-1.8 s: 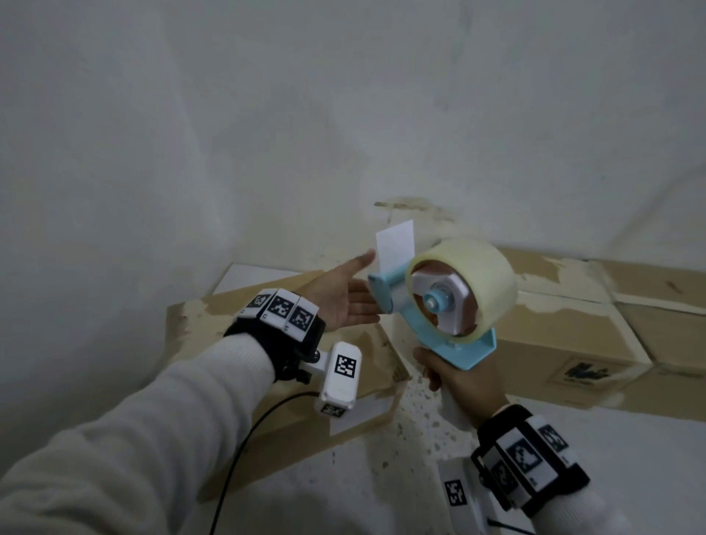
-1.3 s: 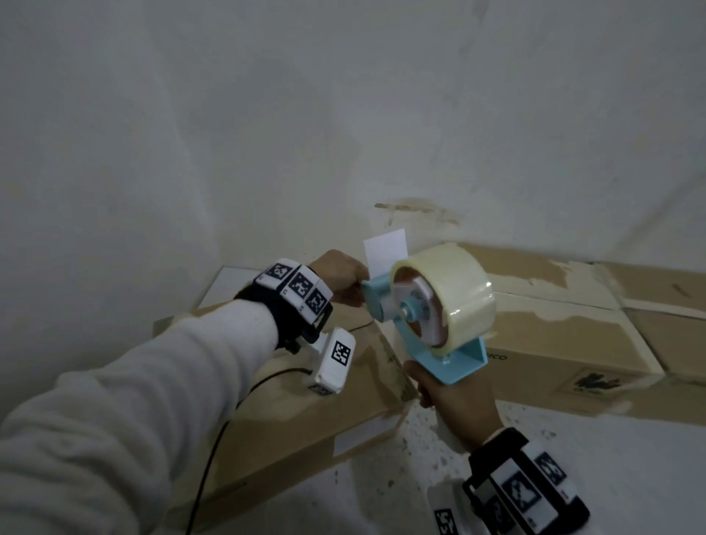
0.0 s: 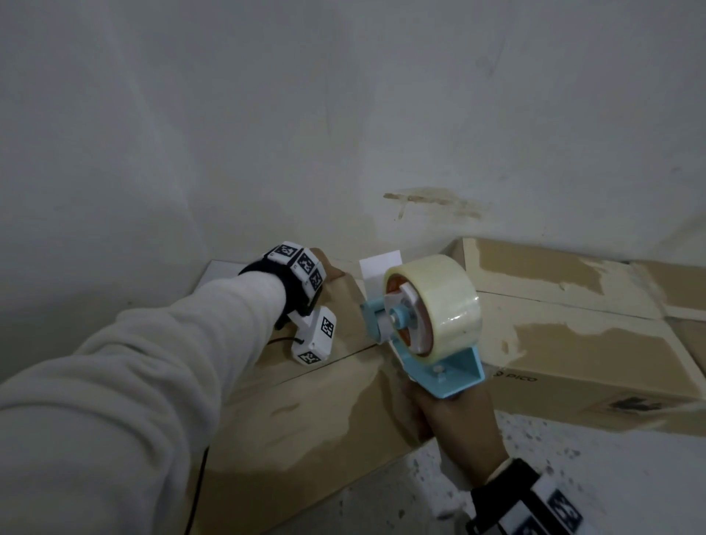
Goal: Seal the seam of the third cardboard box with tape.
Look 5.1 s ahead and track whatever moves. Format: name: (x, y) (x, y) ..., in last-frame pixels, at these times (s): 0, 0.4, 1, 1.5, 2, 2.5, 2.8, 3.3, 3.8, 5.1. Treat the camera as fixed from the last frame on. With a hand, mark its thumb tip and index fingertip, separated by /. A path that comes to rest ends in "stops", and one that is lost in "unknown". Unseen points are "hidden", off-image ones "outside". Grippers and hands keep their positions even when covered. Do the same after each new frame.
light blue tape dispenser with clear tape roll: hidden (420, 329) (456, 365) (479, 415) (472, 383) (537, 433) (538, 463) (520, 452) (498, 434) outside
cardboard box with white label: (303, 408) (303, 408) (303, 408) (286, 432) (272, 402) (273, 401) (271, 400) (271, 402) (277, 398) (297, 396)

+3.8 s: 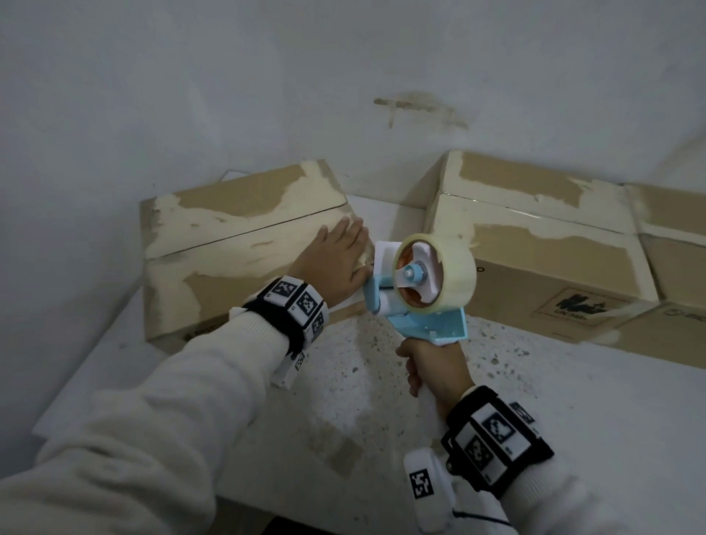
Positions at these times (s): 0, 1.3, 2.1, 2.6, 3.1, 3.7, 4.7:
light blue tape dispenser with clear tape roll: (425, 291) (417, 405) (421, 397) stops
cardboard box with white label: (252, 249) (269, 249) (278, 243) (266, 248) (265, 258) (270, 263) (280, 260)
left hand: (368, 264)/(363, 225) (390, 287)/(377, 236) (287, 255)/(268, 221) (198, 268)/(166, 243) (194, 270)/(178, 239) (194, 240)/(192, 224) (201, 191)/(187, 175)
right hand: (402, 355)/(410, 351) (450, 403)/(441, 378) (372, 264)/(364, 248) (356, 262)/(375, 231) (383, 260)/(386, 241) (375, 234)/(375, 213) (371, 190)/(382, 186)

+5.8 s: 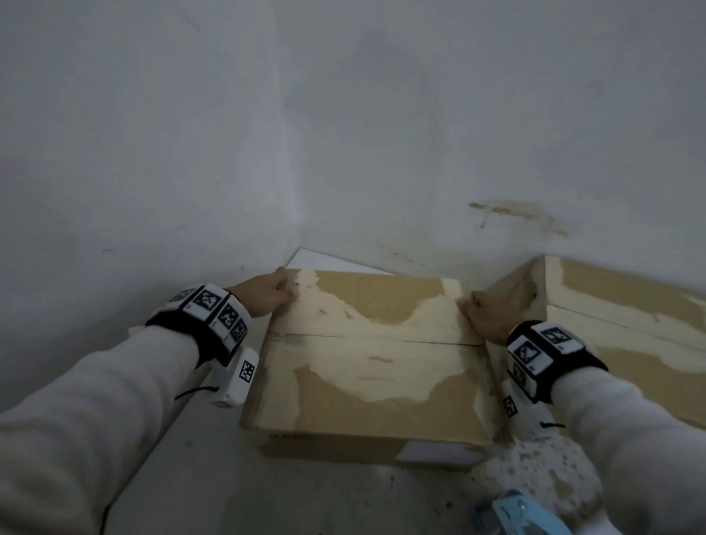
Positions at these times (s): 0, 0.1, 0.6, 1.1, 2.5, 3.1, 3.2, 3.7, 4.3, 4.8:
cardboard box with white label: (375, 366) (374, 365) (376, 368) (380, 320) (379, 333) (378, 334) (378, 333) (375, 338) stops
left hand: (298, 288)/(281, 267) (294, 296)/(281, 275) (303, 359)/(274, 314) (316, 309)/(290, 275) (258, 354)/(266, 365) (277, 343)/(270, 358) (277, 344)/(269, 352) (270, 353)/(270, 351) (278, 340)/(269, 322) (305, 333)/(284, 302)
right hand: (458, 299)/(468, 314) (458, 312)/(470, 327) (465, 374)/(486, 343) (451, 327)/(478, 298) (494, 380)/(504, 392) (492, 362)/(486, 375) (494, 363)/(488, 371) (489, 367)/(492, 379) (490, 358)/(494, 367) (482, 348)/(493, 324)

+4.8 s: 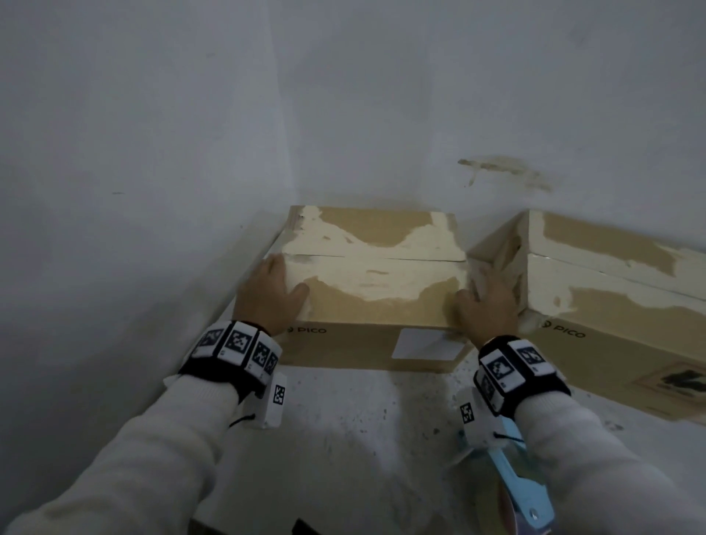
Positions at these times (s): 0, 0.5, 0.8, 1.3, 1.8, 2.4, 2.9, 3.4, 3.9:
cardboard box with white label: (373, 287) (375, 284) (372, 284) (371, 284) (374, 286) (371, 290) (399, 278) (428, 250) (426, 252)
left hand: (303, 279)/(283, 253) (349, 284)/(317, 247) (366, 290)/(363, 252) (354, 283)/(332, 246) (324, 275)/(293, 244) (335, 304)/(293, 258) (377, 324)/(359, 249) (403, 290)/(392, 223) (398, 290)/(389, 224)
right hand: (467, 290)/(478, 270) (418, 281)/(448, 256) (380, 286)/(381, 252) (388, 286)/(400, 254) (414, 282)/(444, 252) (413, 344)/(450, 268) (430, 322)/(461, 270) (456, 284)/(488, 248) (451, 295)/(488, 252)

